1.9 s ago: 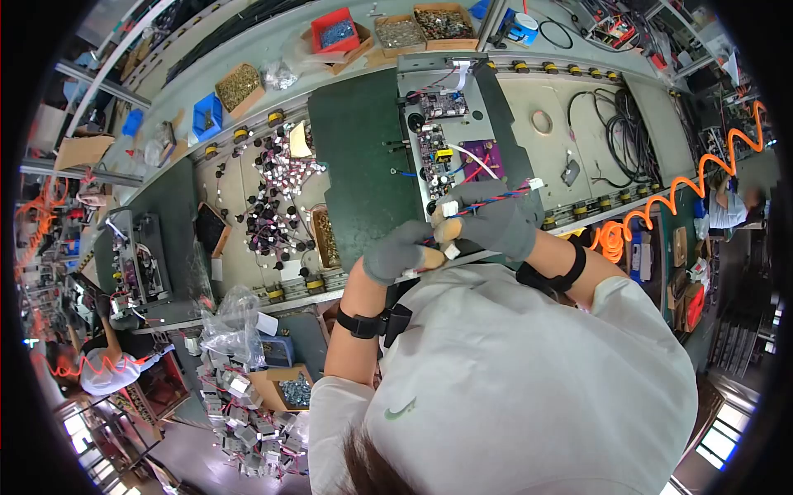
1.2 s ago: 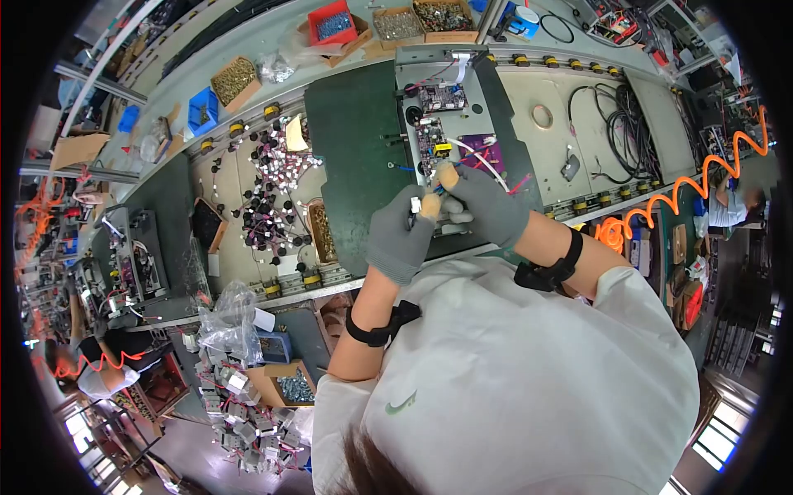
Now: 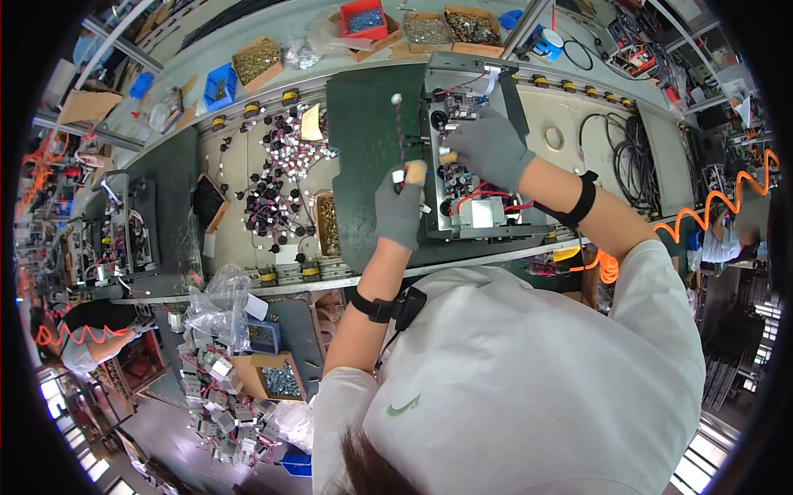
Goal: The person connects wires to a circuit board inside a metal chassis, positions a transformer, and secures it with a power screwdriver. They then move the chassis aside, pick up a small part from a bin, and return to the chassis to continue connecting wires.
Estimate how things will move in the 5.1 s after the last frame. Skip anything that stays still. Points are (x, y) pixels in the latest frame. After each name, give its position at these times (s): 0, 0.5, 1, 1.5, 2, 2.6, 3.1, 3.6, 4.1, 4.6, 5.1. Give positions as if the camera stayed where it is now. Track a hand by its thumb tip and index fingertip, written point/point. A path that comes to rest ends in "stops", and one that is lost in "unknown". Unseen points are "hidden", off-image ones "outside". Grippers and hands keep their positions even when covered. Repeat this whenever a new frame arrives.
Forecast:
twisted red-blue wire with white connectors: (400, 139) (439, 139) (436, 172) (414, 164) (430, 166) (430, 167) (431, 164) (430, 172) stops
short wire with white connectors: (418, 202) (457, 173) (460, 121) (447, 124) (448, 126) (455, 118) (460, 112) (464, 117) (464, 118) stops
dark wire with white connectors: (399, 177) (424, 190) (436, 195) (422, 191) (443, 194) (442, 193) (438, 196) stops
left hand: (418, 166)/(418, 173) (449, 183)/(441, 176) (449, 198)/(445, 190) (430, 196)/(422, 185) (448, 201)/(429, 180) (447, 197)/(426, 176) (447, 200)/(425, 181) (443, 208)/(427, 195) (443, 211)/(429, 202) stops
right hand: (466, 152)/(455, 144) (466, 180)/(456, 166) (468, 115)/(460, 112) (460, 117)/(453, 115) (457, 118)/(455, 111) (477, 113)/(466, 105) (478, 104)/(469, 97) (481, 113)/(477, 106) (477, 111)/(477, 105) (484, 123)/(489, 119) (487, 122)/(488, 116)

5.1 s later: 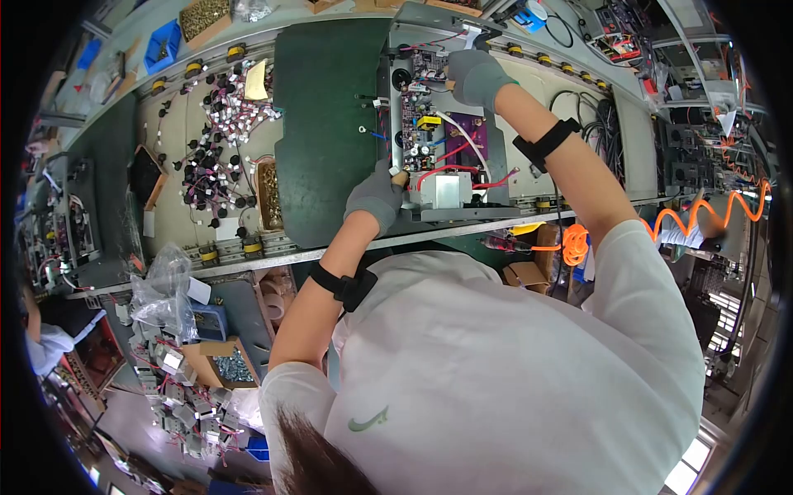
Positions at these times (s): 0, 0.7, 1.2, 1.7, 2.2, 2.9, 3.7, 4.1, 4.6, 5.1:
twisted red-blue wire with white connectors: (383, 136) (384, 136) (373, 147) (379, 120) (407, 107) (424, 137) (430, 88) (425, 86) (426, 85) (474, 89)
dark wire with white connectors: (395, 172) (392, 169) (365, 176) (352, 171) (372, 157) (379, 158) (439, 195) (439, 195) (442, 197) (432, 198)
left hand: (401, 180)/(386, 171) (399, 176)/(385, 167) (381, 182)/(367, 170) (372, 168)/(381, 156) (396, 154)/(406, 146) (407, 147)/(416, 151) (455, 202)/(443, 190) stops
right hand: (458, 86)/(460, 79) (444, 67)/(457, 76) (448, 63)/(466, 69) (447, 72)/(459, 64) (463, 66)/(465, 61) (458, 128)/(446, 122) (441, 86)/(438, 81) (435, 85)/(434, 73) (434, 76)/(438, 58) (520, 108)/(517, 104)

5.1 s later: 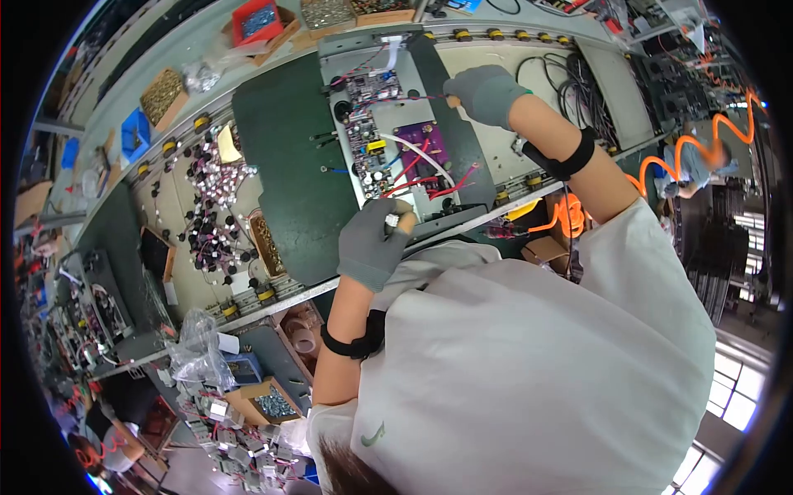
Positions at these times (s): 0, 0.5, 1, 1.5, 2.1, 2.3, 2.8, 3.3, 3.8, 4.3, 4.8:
twisted red-blue wire with white connectors: (410, 99) (409, 124) (405, 124) (409, 116) (401, 121) (398, 121) (402, 123) (402, 126) (401, 125) (392, 117) (392, 117)
dark wire with white connectors: (392, 220) (386, 223) (388, 221) (390, 219) (392, 218) (393, 216) (391, 217) (390, 219) (390, 219) (327, 207) (371, 188)
left hand: (409, 218)/(401, 208) (408, 218)/(400, 207) (407, 217)/(398, 207) (408, 216)/(399, 205) (409, 217)/(400, 205) (407, 216)/(398, 205) (408, 217)/(399, 206) (412, 215)/(401, 206) (409, 216)/(400, 205) (340, 195)/(342, 166) (365, 196)/(350, 171)
right hand: (461, 102)/(458, 98) (450, 161)/(439, 147) (440, 168)/(441, 156) (447, 159)/(449, 149) (445, 166)/(443, 154) (448, 161)/(444, 153) (446, 167)/(441, 156) (442, 157)/(438, 148) (443, 164)/(436, 154) (417, 133)/(416, 114) (398, 184)/(386, 167)

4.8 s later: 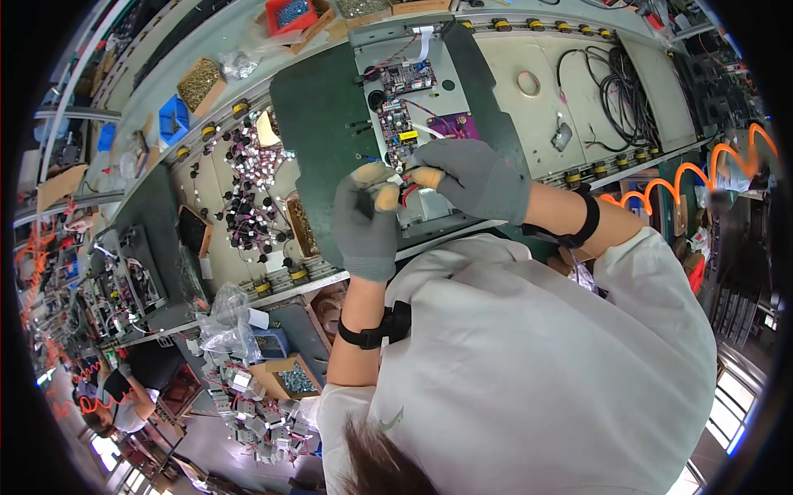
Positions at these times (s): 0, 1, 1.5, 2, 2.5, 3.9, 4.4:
dark wire with white connectors: (396, 179) (447, 173) (450, 174) stops
left hand: (390, 186)/(376, 162) (459, 230)/(426, 181) (458, 229)/(426, 178) (458, 231)/(427, 186) (463, 226)/(427, 182) stops
right hand: (423, 176)/(413, 158) (467, 161)/(461, 162) (457, 170)/(473, 168) (457, 173)/(472, 177) (454, 173)/(469, 175) (468, 168)/(464, 160) (465, 171)/(451, 169)

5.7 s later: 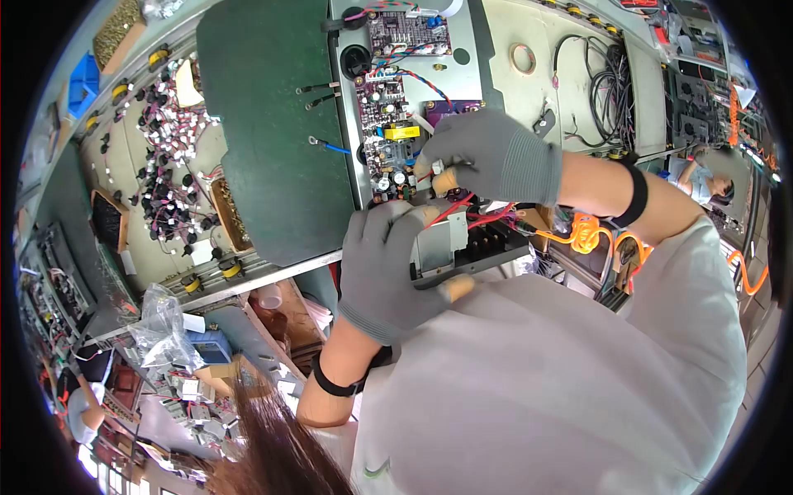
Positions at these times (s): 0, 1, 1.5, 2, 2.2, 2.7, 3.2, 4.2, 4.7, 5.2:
metal chassis with circuit boards: (419, 129) (419, 129) (419, 129) (419, 129) (419, 129) (419, 129) (419, 129) (422, 112) (463, 139) (408, 106)
dark wire with white connectors: (436, 170) (423, 178) (421, 181) (415, 179) (413, 182) (414, 177) (409, 172) hidden hidden hidden
left hand: (459, 282)/(428, 213) (404, 164)/(391, 144) (366, 173)/(348, 150) (365, 173)/(348, 149) (363, 172)/(347, 149) (366, 174)/(348, 149) (367, 185)/(348, 150) (329, 63)/(333, 75) (340, 88)/(352, 100) (372, 39)/(378, 46)
right hand: (454, 180)/(431, 172) (445, 187)/(439, 177) (429, 182)/(440, 174) (433, 180)/(437, 180) (433, 179)/(439, 173) (430, 174)/(435, 174) (423, 172)/(428, 162) (416, 300)/(411, 278) (523, 290)/(528, 275) (523, 115)/(534, 93)

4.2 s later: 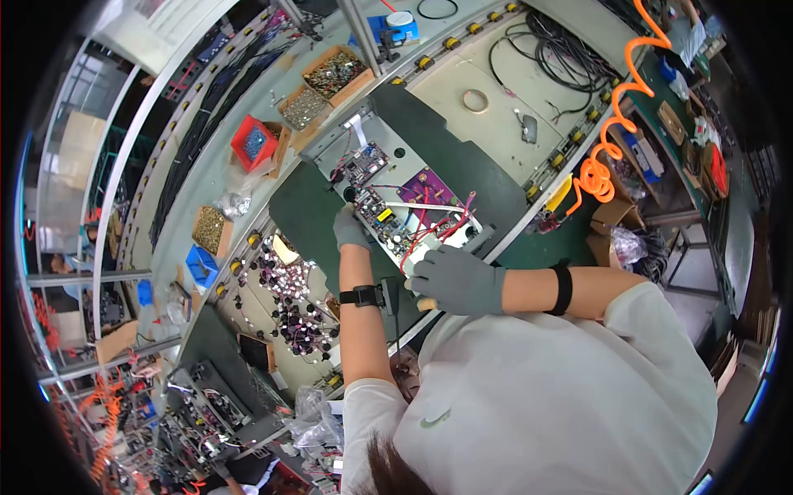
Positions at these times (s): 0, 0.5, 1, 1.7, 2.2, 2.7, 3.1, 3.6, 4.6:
left hand: (348, 202)/(354, 206) (352, 212)/(362, 215) (345, 182)/(354, 181) (407, 231)/(401, 223) (388, 201)/(385, 201) (386, 209)/(380, 202) (390, 213)/(388, 201) (388, 201)/(385, 201) (381, 195)/(379, 194)
right hand: (431, 298)/(417, 284) (473, 251)/(480, 241) (456, 151)/(460, 130) (463, 182)/(461, 159) stops

